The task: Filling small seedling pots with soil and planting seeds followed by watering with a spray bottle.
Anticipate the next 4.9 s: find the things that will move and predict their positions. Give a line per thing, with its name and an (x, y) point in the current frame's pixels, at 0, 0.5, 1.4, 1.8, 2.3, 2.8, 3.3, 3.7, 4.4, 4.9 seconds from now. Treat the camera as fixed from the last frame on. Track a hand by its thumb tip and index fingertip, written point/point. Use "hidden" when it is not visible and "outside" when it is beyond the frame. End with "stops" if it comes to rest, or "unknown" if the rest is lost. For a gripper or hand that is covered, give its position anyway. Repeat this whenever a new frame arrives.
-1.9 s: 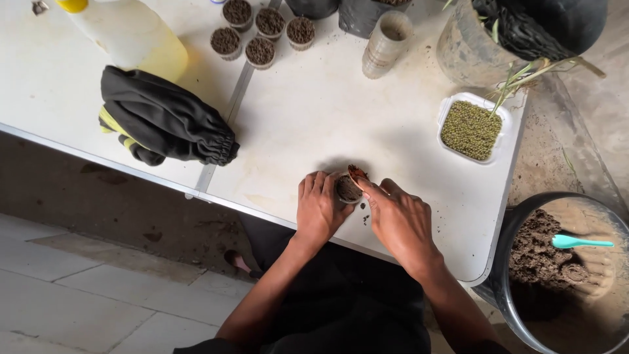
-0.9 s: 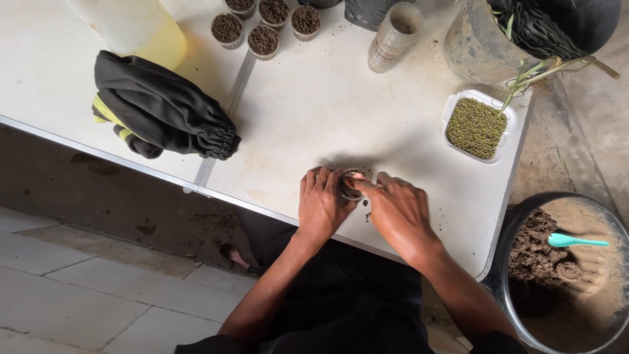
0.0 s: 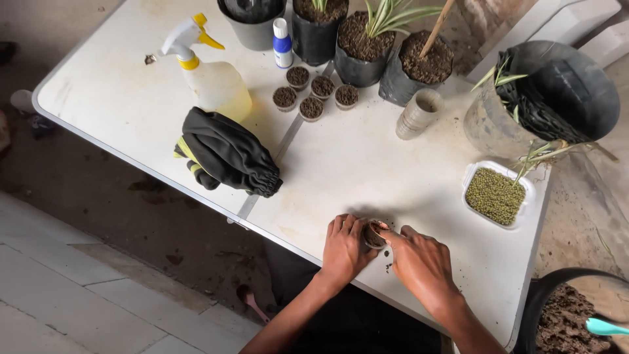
pink plastic spoon: (379, 230) (381, 233) (383, 230) (382, 228) (383, 227) (385, 224) (386, 227) (385, 229) (396, 221) (385, 234)
left hand: (377, 249)/(366, 219) (377, 249)/(365, 218) (376, 252)/(367, 223) (375, 252)/(365, 223) (376, 252)/(367, 223) (375, 252)/(367, 224) (374, 253)/(367, 224) (376, 252)/(366, 223) (391, 258)/(367, 211) (386, 255)/(362, 230)
right hand: (404, 252)/(379, 229) (402, 254)/(383, 239) (395, 251)/(384, 240) (404, 248)/(383, 237) (406, 246)/(384, 240) (405, 242)/(385, 236) (408, 247)/(387, 240) (401, 244)/(387, 241) (408, 235)/(396, 234) (404, 255)/(384, 244)

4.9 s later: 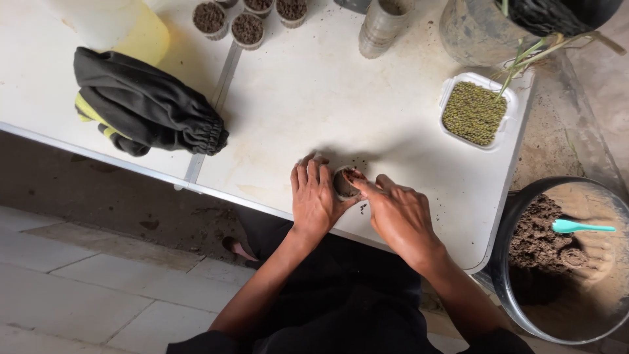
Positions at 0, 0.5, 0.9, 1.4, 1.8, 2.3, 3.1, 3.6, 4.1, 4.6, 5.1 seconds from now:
small clear plastic cup of soil: (347, 183) (350, 183) (351, 181) (352, 180) (348, 179) (348, 184) (348, 180) (347, 177) (332, 172) (316, 171) (320, 173)
pink plastic spoon: (355, 177) (377, 160) (379, 165) (380, 165) (369, 176) (354, 181) (354, 179) (496, 198) hidden hidden hidden
left hand: (359, 197)/(330, 175) (361, 206)/(350, 156) (363, 193)/(357, 169) (362, 193)/(360, 165) (348, 201)/(341, 149) (349, 202)/(341, 155) (354, 194)/(340, 168) (356, 191)/(341, 153) (331, 191)/(322, 150) (318, 192)/(303, 148) (322, 195)/(309, 151)
right hand: (376, 197)/(355, 188) (390, 180)/(377, 172) (389, 179)/(377, 170) (392, 180)/(379, 170) (383, 194)/(368, 185) (378, 203)/(360, 184) (378, 199)/(359, 195) (504, 224)/(497, 205) (533, 235)/(540, 222) (364, 206)/(354, 199) (370, 175)/(361, 174)

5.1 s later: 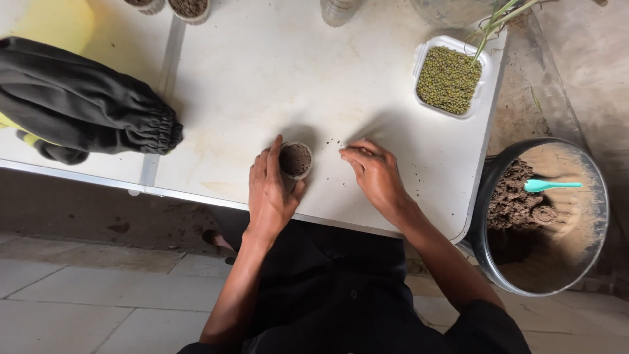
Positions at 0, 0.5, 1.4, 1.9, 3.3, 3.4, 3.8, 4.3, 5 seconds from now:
small clear plastic cup of soil: (295, 160) (296, 160) (297, 160) (298, 160) (311, 170) (307, 169) (274, 176) (150, 187) (199, 203)
black and neon yellow gloves: (79, 101) (79, 101) (79, 101) (79, 101) (79, 101) (79, 101) (79, 101) (75, 109) (598, 173)
left hand: (300, 183)/(280, 137) (302, 184)/(281, 138) (303, 182)/(280, 137) (304, 182)/(280, 137) (317, 190)/(287, 142) (314, 189)/(283, 142) (287, 192)/(240, 150) (183, 191)/(66, 168) (233, 216)/(117, 180)
right hand: (349, 156)/(339, 156) (333, 142)/(323, 142) (340, 154)/(325, 154) (326, 181)/(320, 173) (351, 147)/(333, 144) (343, 152)/(325, 148) (331, 150)/(304, 144) (95, 166)/(63, 109) (580, 222)/(621, 190)

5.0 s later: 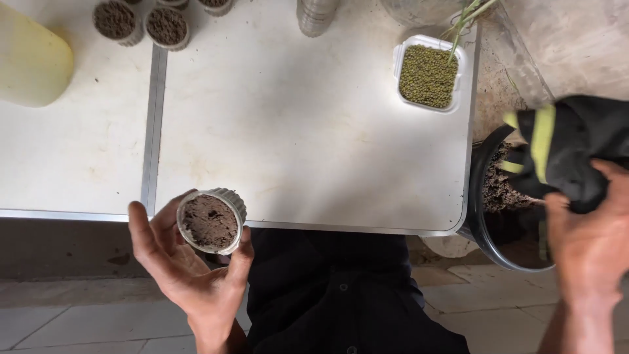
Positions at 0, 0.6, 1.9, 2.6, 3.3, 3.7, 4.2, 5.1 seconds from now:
small clear plastic cup of soil: (211, 221) (255, 221) (476, 189) (470, 191) (473, 189) (472, 188) (457, 175) (466, 173)
pink plastic spoon: hidden (552, 223) (480, 209) (522, 156) (500, 157) (517, 157) (521, 167) (509, 172)
black and neon yellow gloves: (575, 149) (118, 166) hidden (175, 179) stops
left hand: (245, 230)/(133, 209) (288, 236)/(171, 194) (471, 204)/(482, 159) (464, 203)/(473, 162) (463, 202)/(479, 159) (464, 202)/(478, 158) (450, 188)/(460, 149) (461, 185)/(463, 160)
right hand: (566, 196)/(598, 163) (180, 213)/(164, 141) (474, 223)/(474, 226) (514, 166)/(512, 161) (488, 170)/(488, 167) (509, 164)/(506, 162) (513, 174)/(512, 171) (510, 185)/(506, 184)

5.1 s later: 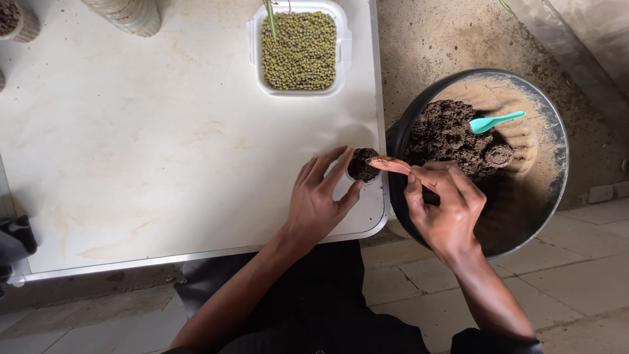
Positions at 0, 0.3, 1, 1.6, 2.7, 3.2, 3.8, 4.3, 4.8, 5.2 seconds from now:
pink plastic spoon: (392, 165) (388, 164) (379, 172) (377, 170) (374, 170) (369, 166) (364, 172) (366, 169) (360, 177) (361, 172)
left hand: (361, 181)/(355, 151) (343, 173)/(346, 141) (352, 179)/(354, 148) (364, 188)/(357, 140) (362, 191)/(353, 149) (363, 190)/(354, 147) (361, 192)/(354, 150) (362, 191)/(349, 152) (365, 196)/(344, 134) (352, 187)/(348, 135)
right hand: (417, 173)/(411, 173) (418, 174)/(409, 170) (413, 181)/(389, 174) (397, 177)/(382, 161) (380, 183)/(376, 176) (372, 184)/(368, 182) (373, 189)/(367, 190) (376, 186)/(370, 185) (367, 190)/(361, 191) (372, 186)/(365, 185)

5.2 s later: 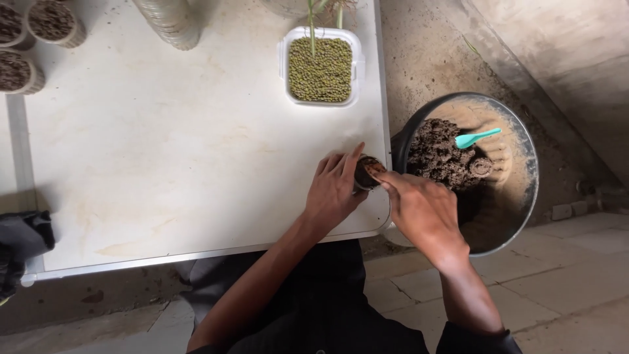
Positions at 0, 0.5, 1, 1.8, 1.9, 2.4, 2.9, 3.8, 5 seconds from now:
small clear plastic cup of soil: (368, 174) (363, 171) (364, 172) (366, 175) (365, 172) (365, 176) (362, 175) (318, 178) (280, 185)
pink plastic spoon: (375, 172) (370, 172) (361, 176) (436, 137) (422, 139) (412, 153) (411, 148) (361, 172) (288, 189)
left hand: (362, 190)/(361, 142) (364, 186)/(353, 150) (363, 186)/(351, 158) (373, 186)/(364, 154) (372, 185)/(363, 152) (370, 187)/(362, 155) (369, 188)/(360, 156) (325, 192)/(307, 160) (297, 205)/(263, 164)
right hand: (386, 183)/(378, 184) (378, 187)/(373, 184) (364, 192)/(362, 191) (455, 149)/(445, 157) (442, 150)/(435, 151) (421, 157)/(414, 157) (423, 162)/(419, 152) (377, 181)/(367, 174) (313, 198)/(293, 192)

